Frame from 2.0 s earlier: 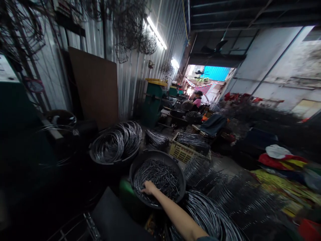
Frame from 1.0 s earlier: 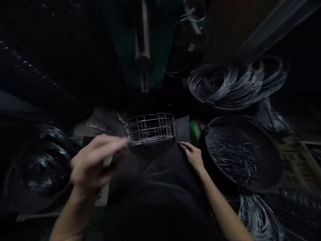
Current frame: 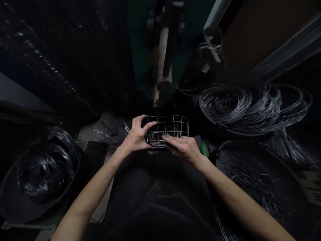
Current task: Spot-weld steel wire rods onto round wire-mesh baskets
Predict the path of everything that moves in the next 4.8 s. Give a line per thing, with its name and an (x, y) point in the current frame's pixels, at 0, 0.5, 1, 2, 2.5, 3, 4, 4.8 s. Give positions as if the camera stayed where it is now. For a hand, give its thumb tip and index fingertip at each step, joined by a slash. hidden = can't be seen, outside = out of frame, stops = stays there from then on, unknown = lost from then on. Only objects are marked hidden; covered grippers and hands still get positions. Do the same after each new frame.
round wire-mesh basket: (166, 132) (163, 123) (162, 121) (158, 115) (157, 115) (158, 110) (164, 123) (161, 124)
short steel wire rods: (164, 137) (160, 125) (159, 120) (165, 111) (167, 107) (183, 109) (160, 123) (158, 119)
left hand: (153, 145)/(156, 123) (151, 135)/(153, 113) (150, 132)/(153, 110) (150, 121)/(152, 100) (150, 118)/(151, 97) (145, 120)/(140, 90) (154, 135)/(154, 113) (154, 131)/(153, 108)
right hand: (166, 144)/(161, 138) (162, 133)/(158, 128) (161, 128)/(157, 124) (165, 115)/(162, 113) (167, 110)/(165, 111) (185, 109)/(177, 111) (161, 132)/(157, 124) (163, 126)/(156, 120)

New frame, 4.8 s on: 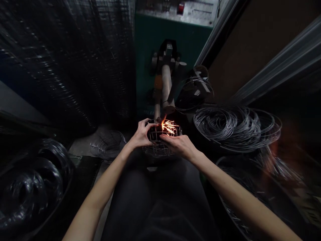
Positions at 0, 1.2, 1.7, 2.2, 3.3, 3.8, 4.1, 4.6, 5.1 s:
round wire-mesh basket: (161, 139) hidden (158, 120) (159, 134) (161, 137) (161, 134) (159, 137) (159, 133) (157, 130)
short steel wire rods: hidden hidden (227, 176) (230, 183) (161, 140) (161, 134) (159, 133) (167, 128) (165, 124)
right hand: (166, 142)/(159, 136) (228, 161)/(224, 157) (228, 174)/(229, 173) (233, 188)/(229, 186) (165, 146)/(160, 142) (163, 141)/(159, 137) (162, 139)/(159, 135) (166, 130)/(166, 129) (165, 122)/(166, 123)

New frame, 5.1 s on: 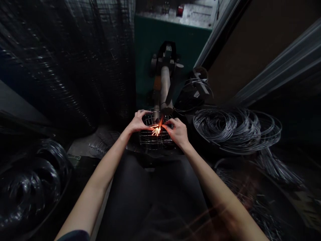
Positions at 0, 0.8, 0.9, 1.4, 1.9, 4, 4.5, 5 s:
round wire-mesh basket: (155, 131) (153, 140) (157, 143) (160, 140) (159, 138) hidden hidden hidden
short steel wire rods: (163, 125) (186, 164) (178, 154) (160, 139) (161, 138) hidden hidden hidden
short steel wire rods: hidden hidden hidden hidden hidden hidden (232, 175) (219, 172)
left hand: (153, 129)/(151, 113) (143, 152)/(135, 121) (147, 156)/(145, 128) (154, 153)/(156, 131) (154, 150)/(156, 129) unknown
right hand: (163, 123)/(164, 124) (187, 167)/(183, 161) (179, 161)/(176, 151) (163, 151)/(159, 141) (169, 148)/(160, 141) (226, 184)/(224, 180) (231, 174)/(228, 172) (217, 171)/(216, 171)

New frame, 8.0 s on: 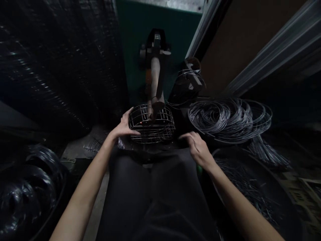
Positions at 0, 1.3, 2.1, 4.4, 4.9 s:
round wire-mesh basket: (152, 125) (155, 137) (156, 132) hidden (159, 137)
short steel wire rods: (180, 138) (152, 142) (153, 132) hidden hidden
short steel wire rods: hidden hidden hidden (216, 170) (183, 165)
left hand: (141, 132)/(133, 106) (150, 151)/(148, 129) (151, 144)/(149, 122) unknown
right hand: (185, 135)/(178, 140) (152, 145)/(151, 142) (157, 139)/(151, 133) (214, 167)/(216, 167) (188, 164)/(189, 164)

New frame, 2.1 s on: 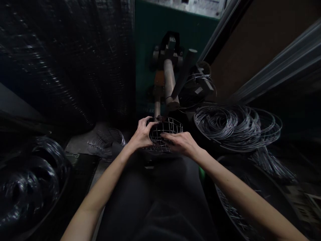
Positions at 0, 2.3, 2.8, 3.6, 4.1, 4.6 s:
short steel wire rods: hidden (221, 178) (189, 170) (162, 142) (163, 137) (162, 135)
right hand: (165, 141)/(160, 135) (219, 174)/(221, 175) (194, 170)/(195, 170) (167, 149)/(161, 145) (168, 143)/(162, 140) (166, 140)/(161, 136)

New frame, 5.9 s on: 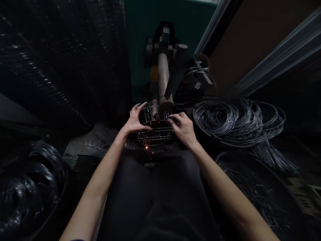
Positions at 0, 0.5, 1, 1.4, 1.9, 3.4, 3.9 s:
round wire-mesh basket: (155, 127) (151, 127) (154, 143) (156, 138) (157, 134) (150, 124) (150, 123)
short steel wire rods: (168, 118) (184, 167) (159, 146) (159, 142) (159, 135) hidden hidden
left hand: (151, 131)/(145, 106) (143, 133)/(128, 111) (155, 154)/(157, 136) (158, 152)/(157, 133) (157, 145)/(155, 127) (145, 110)/(142, 96) (142, 105)/(142, 103)
right hand: (171, 119)/(168, 120) (186, 167)/(184, 168) (159, 150)/(158, 150) (164, 151)/(158, 145) (164, 143)/(157, 137) (169, 105)/(165, 105) (166, 102)/(163, 103)

